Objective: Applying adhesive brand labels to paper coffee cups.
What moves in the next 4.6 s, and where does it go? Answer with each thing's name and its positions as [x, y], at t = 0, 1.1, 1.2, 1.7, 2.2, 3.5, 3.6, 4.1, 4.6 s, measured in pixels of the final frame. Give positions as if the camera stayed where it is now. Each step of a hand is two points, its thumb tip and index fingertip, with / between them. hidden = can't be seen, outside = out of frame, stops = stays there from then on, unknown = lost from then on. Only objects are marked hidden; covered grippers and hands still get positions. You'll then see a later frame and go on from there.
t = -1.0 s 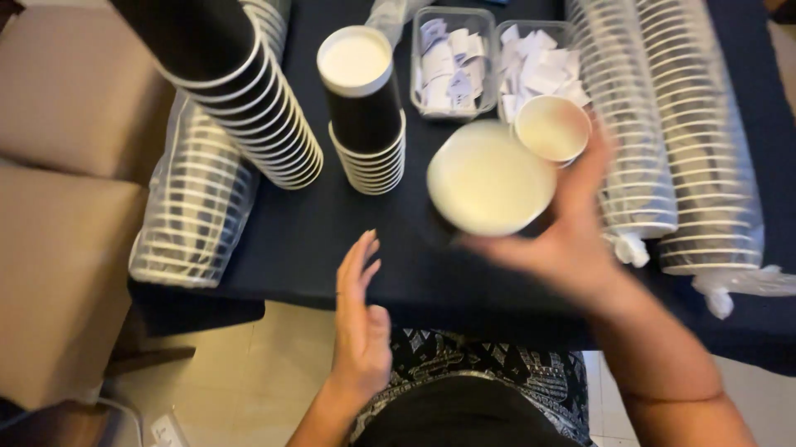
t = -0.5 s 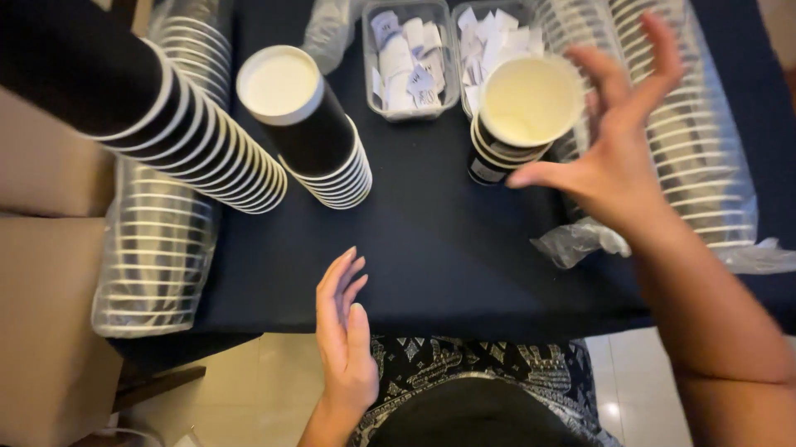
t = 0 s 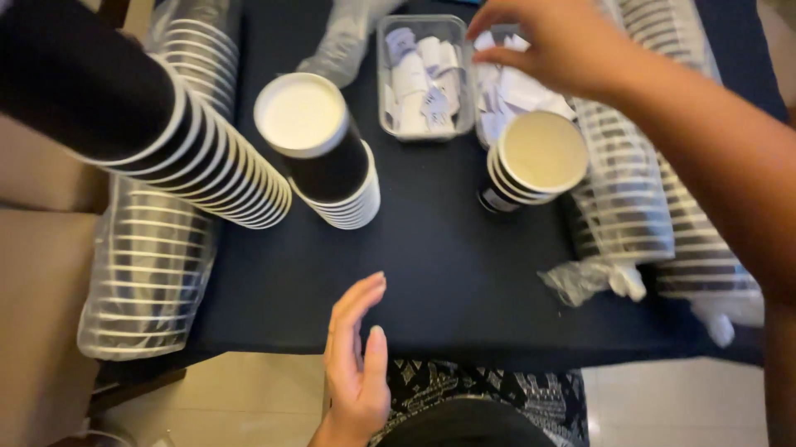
white MC logo label: hidden [365, 281] [347, 319] [327, 372] [338, 385] [339, 389] [340, 389] [341, 386] [359, 368]
left hand: [372, 330]/[381, 291] [406, 382]/[379, 334] [374, 380]/[334, 339] [330, 397]/[332, 391] [355, 407]/[346, 390] [354, 418]/[347, 383] [354, 417]/[348, 383] [356, 412]/[347, 380] [363, 399]/[356, 385]
right hand: [476, 59]/[474, 38] [386, 271]/[394, 269] [372, 320]/[384, 318] [372, 368]/[370, 361] [381, 382]/[379, 382] [378, 389]/[381, 394] [380, 389]/[382, 394] [382, 387]/[382, 386] [389, 381]/[387, 378]

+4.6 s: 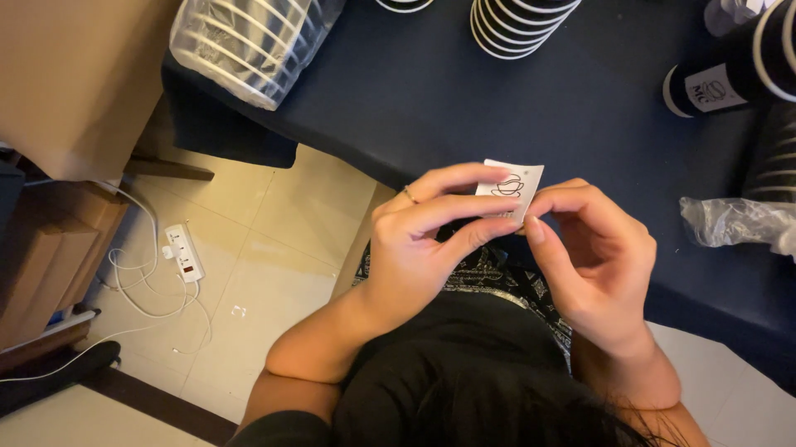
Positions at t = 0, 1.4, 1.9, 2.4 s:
white MC logo label: [509, 190] [505, 210] [504, 213] [547, 206]
left hand: [510, 222]/[511, 202] [502, 235]/[511, 228] [505, 237]/[511, 228] [535, 236]/[545, 213]
right hand: [529, 220]/[527, 216] [529, 251]/[526, 240] [526, 251]/[524, 247] [534, 242]/[537, 240]

